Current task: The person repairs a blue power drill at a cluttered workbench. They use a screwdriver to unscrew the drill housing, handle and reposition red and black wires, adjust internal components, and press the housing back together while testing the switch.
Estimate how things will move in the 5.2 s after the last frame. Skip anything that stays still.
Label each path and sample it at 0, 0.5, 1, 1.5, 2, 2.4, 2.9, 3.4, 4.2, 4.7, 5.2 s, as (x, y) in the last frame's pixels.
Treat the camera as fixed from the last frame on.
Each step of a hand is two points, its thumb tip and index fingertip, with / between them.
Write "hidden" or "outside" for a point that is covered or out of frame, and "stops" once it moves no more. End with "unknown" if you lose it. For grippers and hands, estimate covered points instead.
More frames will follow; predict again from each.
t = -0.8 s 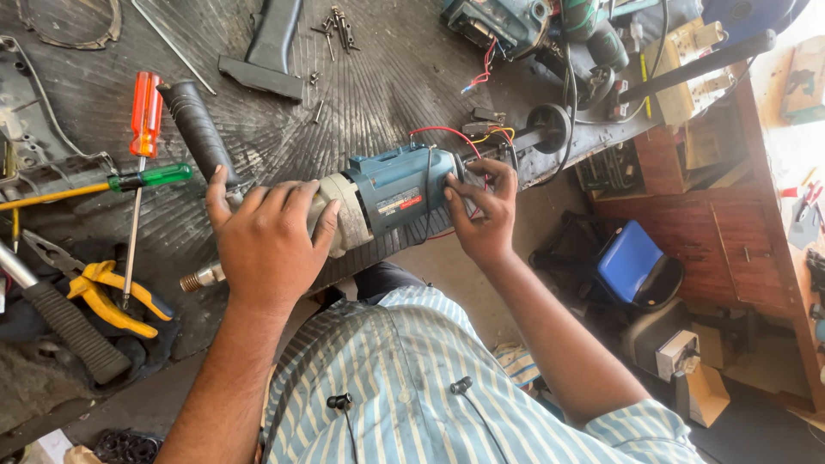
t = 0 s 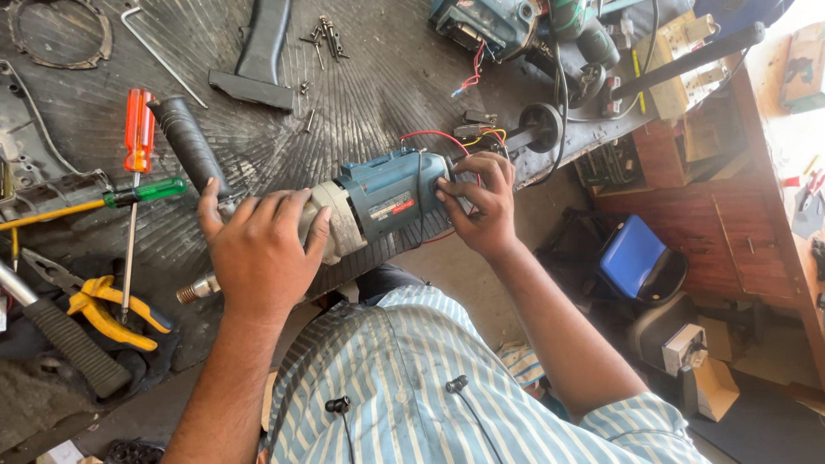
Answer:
blue and grey power drill: (358, 206) (356, 209) (356, 206) (345, 211) (336, 214) (328, 219) (322, 215) (325, 214) (324, 214) (318, 189) (333, 215)
left hand: (324, 210)/(304, 197) (324, 211)/(303, 197) (324, 209)/(304, 198) (426, 238)/(424, 200) (438, 231)/(428, 179) (443, 231)/(420, 179) (436, 224)/(419, 174) (443, 220)/(431, 183) (439, 184)/(392, 118) (425, 172)/(481, 107) (456, 294)/(420, 272)
right hand: (440, 193)/(446, 185) (440, 206)/(453, 173) (404, 241)/(438, 183) (431, 227)/(449, 181) (441, 230)/(442, 194) (440, 238)/(432, 209) (433, 229)/(427, 199) (431, 224)/(423, 187) (433, 204)/(438, 159) (442, 199)/(452, 145) (531, 212)/(533, 203)

